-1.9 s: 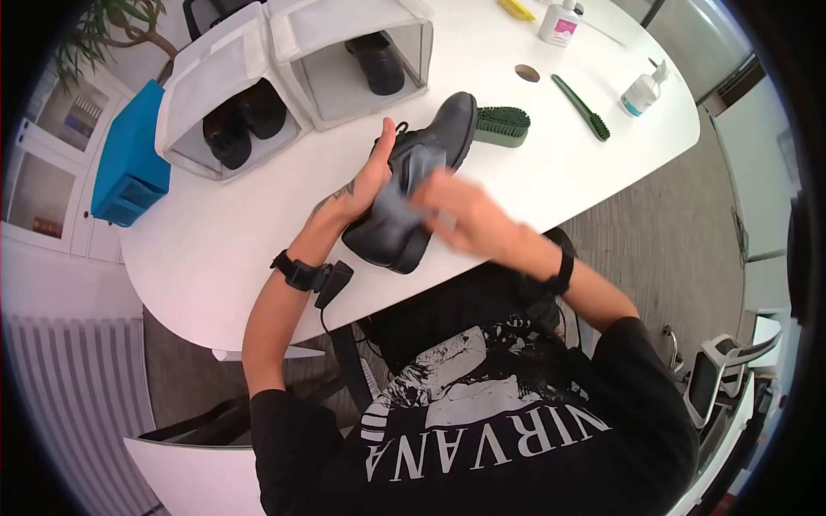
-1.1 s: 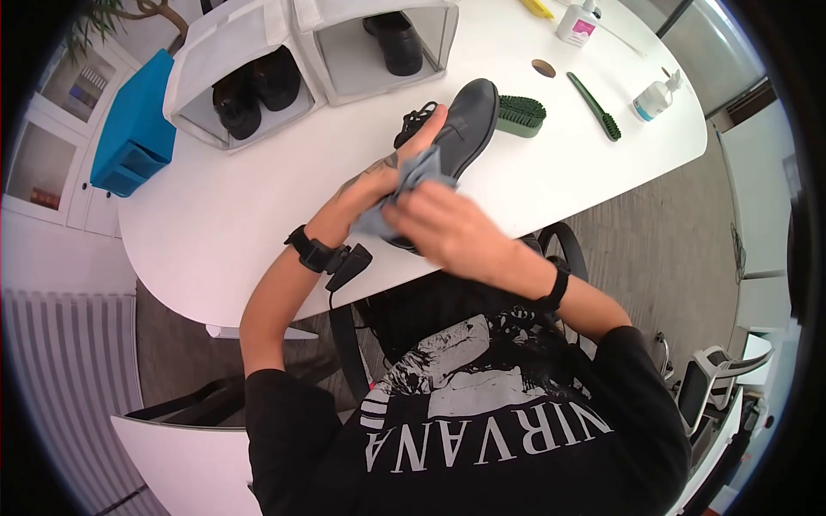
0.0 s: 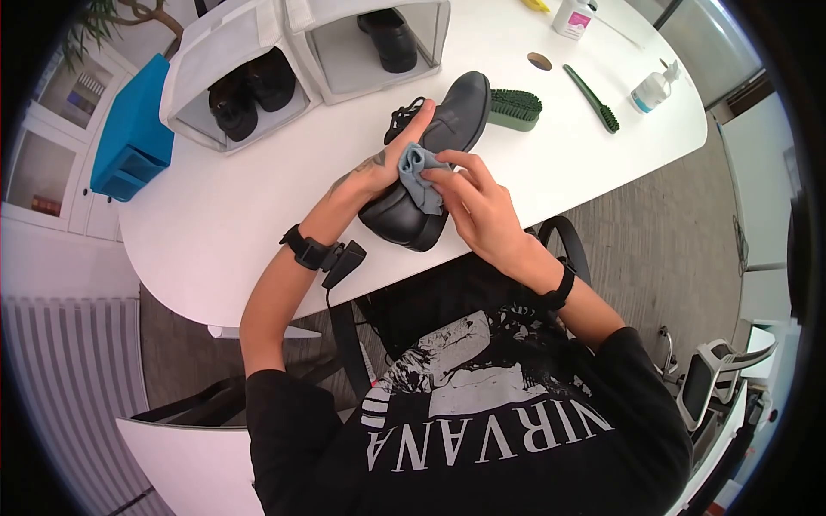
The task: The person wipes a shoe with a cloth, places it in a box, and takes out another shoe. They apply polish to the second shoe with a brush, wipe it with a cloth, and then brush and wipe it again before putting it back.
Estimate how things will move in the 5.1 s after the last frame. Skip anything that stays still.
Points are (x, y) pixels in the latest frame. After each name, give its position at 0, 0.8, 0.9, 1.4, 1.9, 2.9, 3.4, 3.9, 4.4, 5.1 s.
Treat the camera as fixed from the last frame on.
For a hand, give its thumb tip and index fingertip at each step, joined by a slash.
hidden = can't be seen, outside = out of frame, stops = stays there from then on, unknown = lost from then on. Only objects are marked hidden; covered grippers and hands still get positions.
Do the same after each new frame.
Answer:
matte black leather shoe: (431, 157) (436, 154) (434, 154) (432, 155) (435, 154) (432, 148) (434, 155) (434, 155) (446, 148) (360, 98)
grey-blue cloth: (419, 177) (385, 210) (384, 237) (413, 188) (421, 227) (399, 223) (461, 112) (448, 135) (468, 67) (514, 24)
left hand: (419, 103)/(444, 140) (432, 99)/(443, 129) (433, 98)/(445, 126) (431, 124)/(447, 104) (433, 99)/(451, 126) (433, 101)/(443, 119) (427, 98)/(446, 115) (430, 106)/(439, 118) (455, 145)/(451, 152) (363, 101)/(355, 116)
right hand: (438, 198)/(428, 177) (415, 233)/(394, 208) (408, 262)/(384, 247) (436, 202)/(421, 177) (453, 243)/(435, 222) (430, 241)/(412, 223) (477, 131)/(472, 108) (463, 147)/(459, 127) (477, 68)/(475, 57) (528, 27)/(526, 40)

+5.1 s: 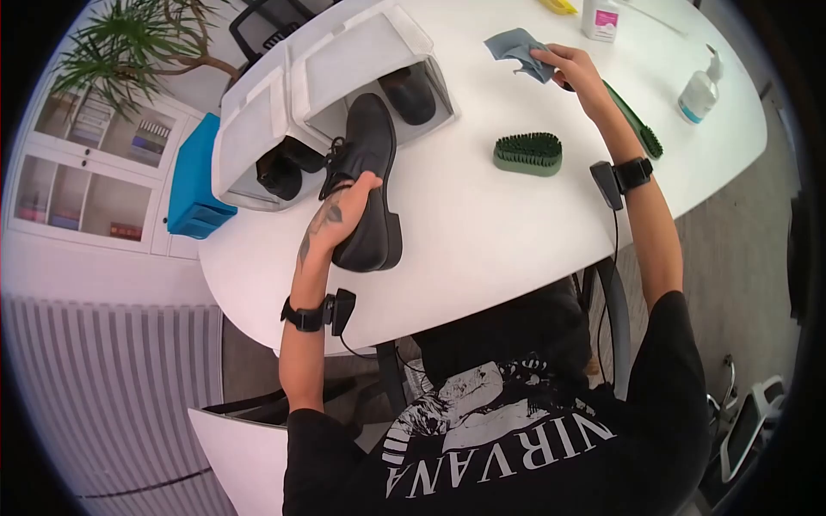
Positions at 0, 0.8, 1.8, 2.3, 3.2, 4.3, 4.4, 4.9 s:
matte black leather shoe: (366, 178) (362, 140) (370, 111) stops
grey-blue cloth: (519, 53) (534, 63) (516, 78) (514, 84) (504, 94) (483, 99) stops
glossy black leather shoe: (305, 155) (305, 155) (305, 155) (305, 159) (293, 193) (411, 240) stops
green oval shoe brush: (528, 154) (528, 154) (528, 154) (528, 154) (528, 154) (523, 168) (524, 157) (518, 190)
left hand: (369, 179)/(372, 187) (368, 99)/(358, 95) (401, 164)/(404, 147) (305, 175)/(281, 141) (300, 252)/(272, 230) (345, 305)/(338, 284) (353, 304)/(342, 280) (404, 250)/(378, 249)
right hand: (533, 53)/(538, 68) (543, 62)/(538, 72) (528, 77)/(523, 84) (525, 80)/(522, 88) (514, 93)/(511, 97) (540, 189)/(530, 149) (543, 177)/(537, 138) (533, 205)/(524, 164)

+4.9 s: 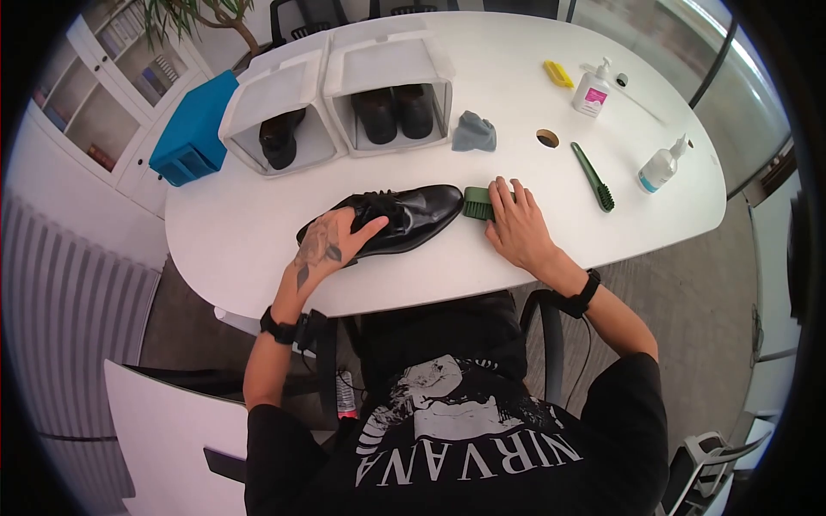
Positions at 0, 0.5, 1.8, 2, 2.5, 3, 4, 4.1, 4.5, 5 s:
glossy black leather shoe: (387, 219) (399, 201) (419, 190) stops
green oval shoe brush: (485, 204) (481, 233) (474, 175) (475, 166) (474, 191) (479, 179) (466, 205) (475, 200) (502, 179) (478, 195)
left hand: (380, 227)/(354, 224) (405, 212)/(393, 204) (438, 201)/(417, 179) (438, 204)/(415, 181) (438, 201)/(413, 184) (437, 203)/(414, 186) (428, 202)/(420, 189) (431, 199)/(423, 189) (437, 204)/(417, 188) (436, 199)/(428, 190)
right hand: (494, 221)/(495, 185) (489, 249)/(478, 204) (463, 197)/(465, 169) (464, 183)/(461, 157) (466, 221)/(468, 159) (463, 202)/(474, 152) (457, 222)/(458, 170) (470, 214)/(474, 162) (487, 200)/(499, 152) (468, 214)/(472, 160)

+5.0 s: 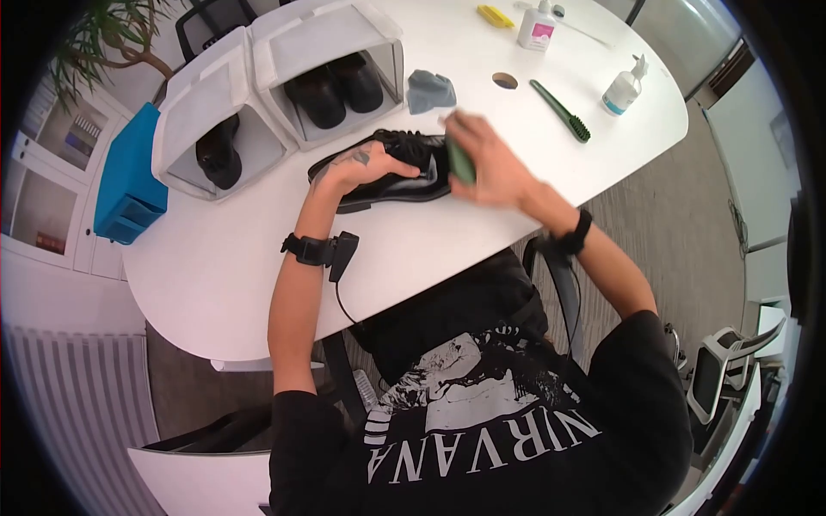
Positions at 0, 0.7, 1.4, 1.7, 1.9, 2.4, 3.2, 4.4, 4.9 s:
green oval shoe brush: (461, 155) (440, 127) (444, 114) (476, 170) (459, 117) (476, 128) (475, 127) (476, 128) (452, 127)
right hand: (455, 178)/(445, 118) (435, 150)/(425, 98) (439, 140)/(431, 89) (473, 191)/(459, 133) (451, 140)/(447, 90) (469, 124)/(471, 99) (467, 129)/(471, 97) (467, 129)/(470, 95) (442, 152)/(443, 98)

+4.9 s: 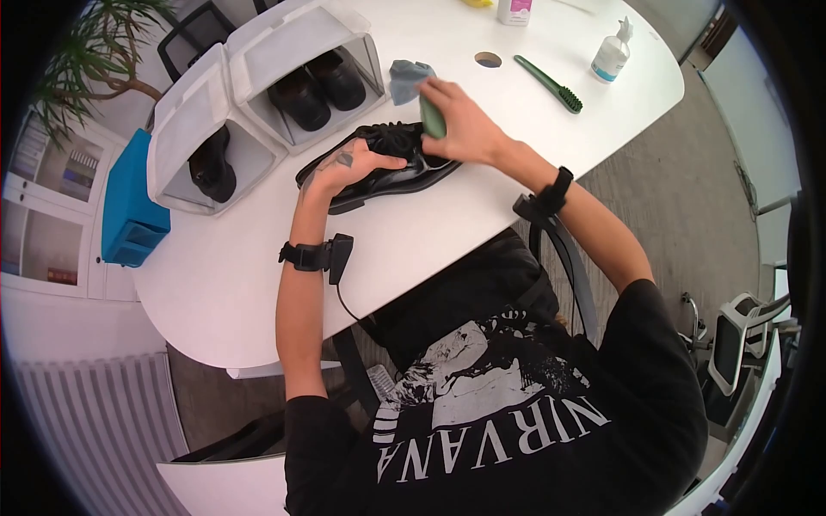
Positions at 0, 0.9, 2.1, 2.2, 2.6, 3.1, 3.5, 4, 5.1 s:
glossy black leather shoe: (386, 163) (387, 164) (410, 166) (410, 168) (411, 168) (411, 167) (414, 164) stops
green oval shoe brush: (434, 114) (464, 126) (439, 108) (435, 136) (427, 130) (438, 161) (452, 114) (426, 86) (427, 118)
left hand: (402, 165)/(385, 165) (405, 162)/(381, 170) (387, 121)/(421, 120) stops
right hand: (427, 140)/(422, 85) (460, 146)/(447, 89) (431, 134)/(427, 74) (426, 168)/(416, 98) (421, 163)/(408, 94) (430, 179)/(423, 107) (443, 131)/(445, 76) (418, 105)/(416, 56) (420, 150)/(414, 87)

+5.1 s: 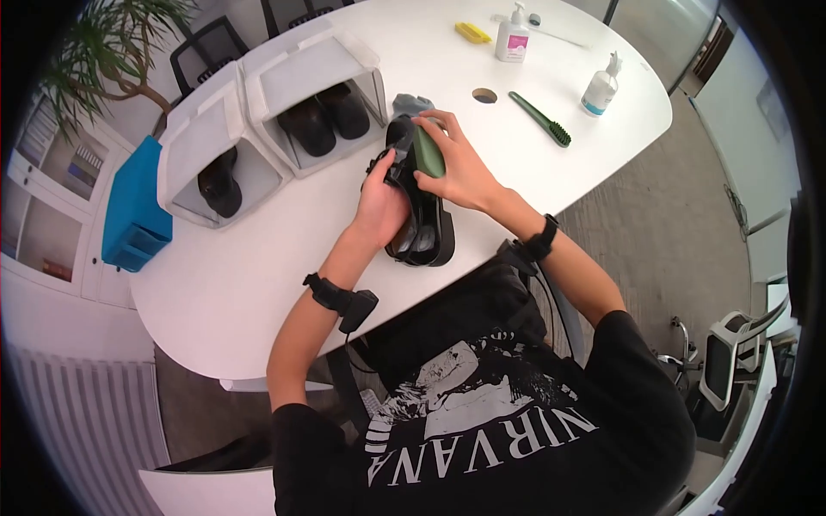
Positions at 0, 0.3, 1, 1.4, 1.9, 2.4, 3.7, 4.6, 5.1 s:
green oval shoe brush: (427, 151) (440, 215) (445, 217) (432, 247) (429, 203) (457, 245) (414, 272) (429, 166) (441, 208)
right hand: (420, 179)/(417, 122) (430, 236)/(426, 168) (437, 242)/(442, 172) (423, 276)/(415, 202) (418, 234)/(425, 161) (448, 269)/(451, 200) (419, 295)/(385, 237) (419, 192)/(420, 130) (431, 237)/(424, 168)

